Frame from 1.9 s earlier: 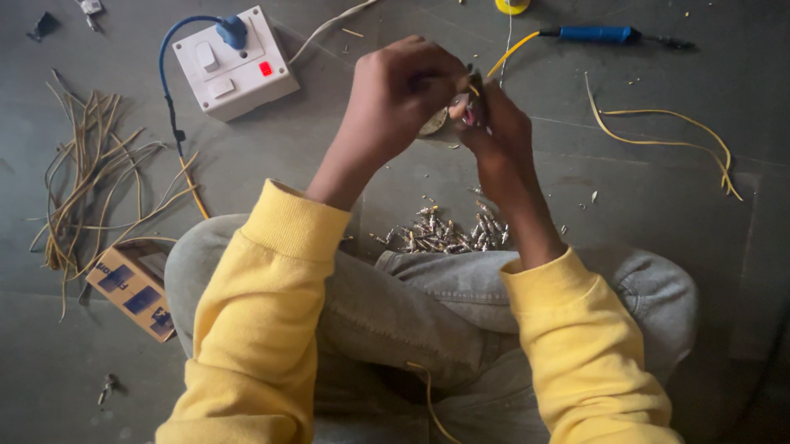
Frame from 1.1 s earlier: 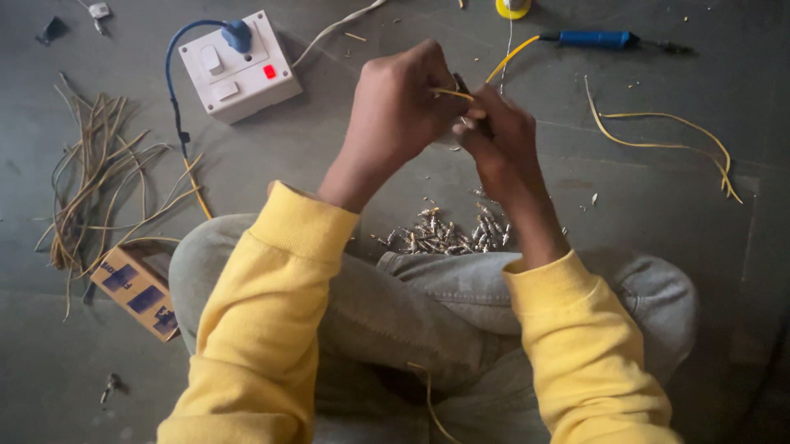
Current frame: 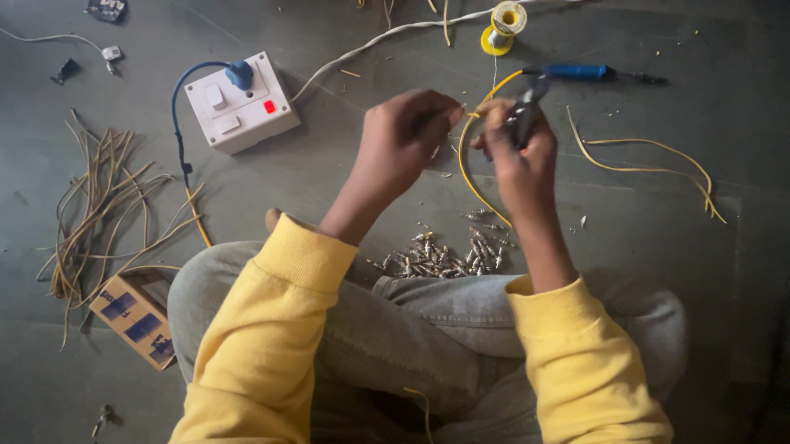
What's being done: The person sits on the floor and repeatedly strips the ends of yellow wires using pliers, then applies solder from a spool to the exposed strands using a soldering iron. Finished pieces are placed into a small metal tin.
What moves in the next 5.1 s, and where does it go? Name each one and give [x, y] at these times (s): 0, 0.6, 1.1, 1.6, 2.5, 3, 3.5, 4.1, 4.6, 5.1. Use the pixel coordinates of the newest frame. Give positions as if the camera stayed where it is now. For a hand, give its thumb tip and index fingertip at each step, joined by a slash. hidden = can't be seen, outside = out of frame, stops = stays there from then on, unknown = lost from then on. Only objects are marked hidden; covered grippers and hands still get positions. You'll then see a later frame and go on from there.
red and blue handled wire stripper pliers: [523, 113] [516, 113] [475, 133] [473, 141] [475, 142] [492, 153] [455, 205] stops
small round yellow metal tin: [433, 152] [433, 152] [433, 152] [433, 152] hidden hidden [452, 88] [426, 96] [429, 97] [442, 88]
short yellow wire: [470, 115] [461, 124] [459, 108] [460, 109] [428, 128] [426, 93] [427, 115] [385, 138] [385, 102] [385, 131]
left hand: [447, 121]/[453, 111] [453, 126]/[458, 114] [446, 115]/[449, 109] [446, 114]/[450, 108] [465, 125]/[421, 124] [448, 104]/[422, 106] [424, 124]/[431, 115] [407, 95]/[399, 102] [403, 91]/[392, 86] [414, 94]/[402, 87]
right hand: [485, 116]/[486, 116] [473, 120]/[475, 121] [455, 133]/[468, 126] [452, 134]/[467, 125] [464, 134]/[479, 115] [429, 157]/[453, 121] [419, 140]/[481, 67] [397, 138]/[450, 75] [399, 140]/[450, 81] [415, 131]/[466, 67]

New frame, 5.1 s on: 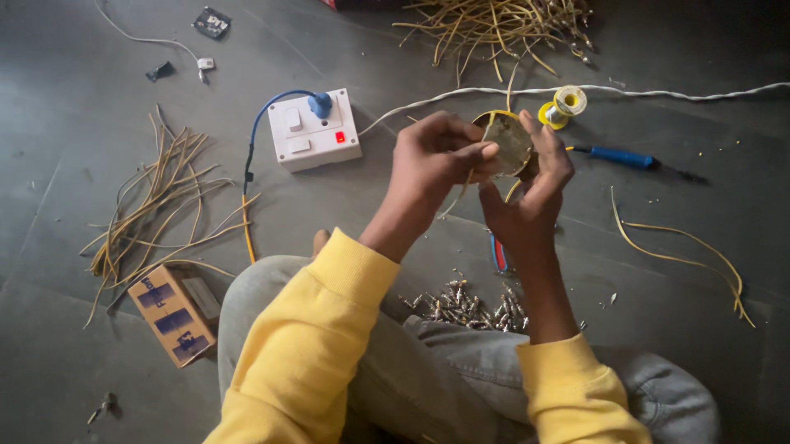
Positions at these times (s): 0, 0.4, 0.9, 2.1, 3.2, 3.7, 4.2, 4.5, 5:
red and blue handled wire stripper pliers: [500, 247] [500, 247] [500, 247] [500, 247] [506, 217] [438, 233] [444, 245] [454, 256] [466, 236]
small round yellow metal tin: [504, 144] [500, 147] [497, 148] [469, 160] stops
short yellow wire: [473, 170] [470, 163] [472, 164] [708, 198] [677, 225] stops
short yellow wire: hidden hidden hidden hidden hidden hidden [168, 169] [265, 166] [444, 159]
left hand: [492, 145]/[480, 137] [490, 140]/[472, 140] [493, 146]/[476, 142] [439, 76]/[436, 96] unknown
right hand: [480, 176]/[542, 131] [478, 177]/[540, 131] [485, 176]/[533, 135] [766, 213]/[742, 212] [513, 213]/[522, 193] [452, 235]/[452, 219] [452, 245]/[456, 232] [448, 241]/[453, 232] [461, 227]/[476, 228]

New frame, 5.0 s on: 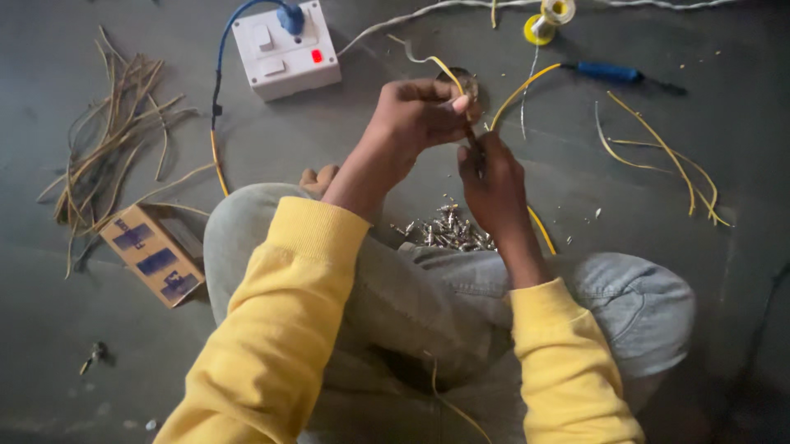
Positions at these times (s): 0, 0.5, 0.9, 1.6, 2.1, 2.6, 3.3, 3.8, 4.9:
red and blue handled wire stripper pliers: [474, 148] [479, 143] [487, 148] [493, 150] [495, 166] [526, 231] [561, 261] [623, 245] [513, 133]
short yellow wire: [444, 69] [451, 62] [450, 66] [456, 69] [458, 85] [449, 112] [434, 103] [445, 67] [411, 197]
left hand: [465, 97]/[470, 96] [467, 98]/[470, 98] [473, 101]/[472, 100] [475, 109]/[480, 104] [475, 128]/[481, 126] [471, 154]/[474, 145] [473, 217]/[448, 148] [522, 236]/[532, 186] [478, 123]/[490, 114]
right hand: [464, 148]/[478, 148] [468, 148]/[480, 146] [472, 145]/[484, 147] [470, 148]/[488, 152] [467, 161]/[487, 159] [497, 182]/[507, 175] [514, 198]/[516, 197] [549, 194]/[554, 195] [494, 160]/[499, 118]

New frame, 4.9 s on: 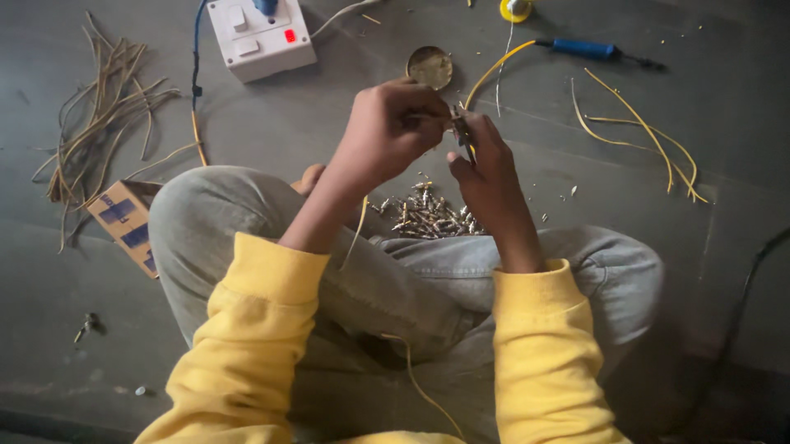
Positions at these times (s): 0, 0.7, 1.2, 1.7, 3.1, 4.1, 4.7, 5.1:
red and blue handled wire stripper pliers: [463, 133] [466, 142] [465, 141] [477, 144] hidden [506, 143] [501, 125] [500, 128]
short yellow wire: [368, 195] [446, 120] [452, 114] [441, 135] hidden hidden hidden [493, 98]
left hand: [430, 123]/[442, 114] [445, 126]/[449, 113] [445, 122]/[445, 112] [469, 149]/[442, 122] [484, 158]/[483, 158] [481, 157]/[482, 140] [463, 113]/[473, 92] [486, 109]/[483, 99]
right hand: [451, 157]/[455, 116] [451, 138]/[457, 125] [451, 136]/[453, 122] [457, 144]/[462, 123] [475, 122]/[476, 115] [470, 137]/[477, 129] [476, 141]/[489, 118] [481, 127]/[489, 118]

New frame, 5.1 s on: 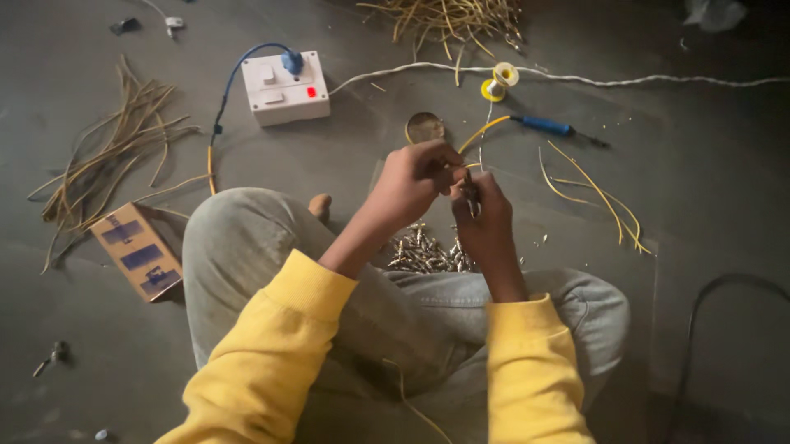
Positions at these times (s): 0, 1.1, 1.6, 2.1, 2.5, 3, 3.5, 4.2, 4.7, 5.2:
red and blue handled wire stripper pliers: [470, 197] [484, 191] [509, 159] [547, 253] stops
small round yellow metal tin: [425, 130] [425, 130] [425, 130] [425, 130] [417, 88] [456, 176] [545, 260] [524, 250] [511, 257] [515, 249]
short yellow wire: [467, 166] [464, 172] [447, 162] [417, 114] [420, 100] [454, 115] [473, 212] [468, 178] [464, 171] [461, 171]
left hand: [461, 174]/[459, 166] [453, 174]/[463, 160] [471, 156]/[434, 150] [417, 112]/[428, 109] [415, 107]/[420, 102] [450, 127]/[447, 126] [459, 221]/[460, 223] [468, 182]/[464, 185] [465, 173]/[459, 177] [464, 181]/[456, 182]
right hand: [456, 190]/[462, 184] [453, 188]/[463, 194] [481, 181]/[502, 166] [428, 143]/[457, 120] [411, 112]/[448, 76] [454, 180]/[466, 136] [579, 223]/[525, 183] [534, 212]/[499, 183] [517, 219]/[492, 187] [519, 216]/[498, 186]

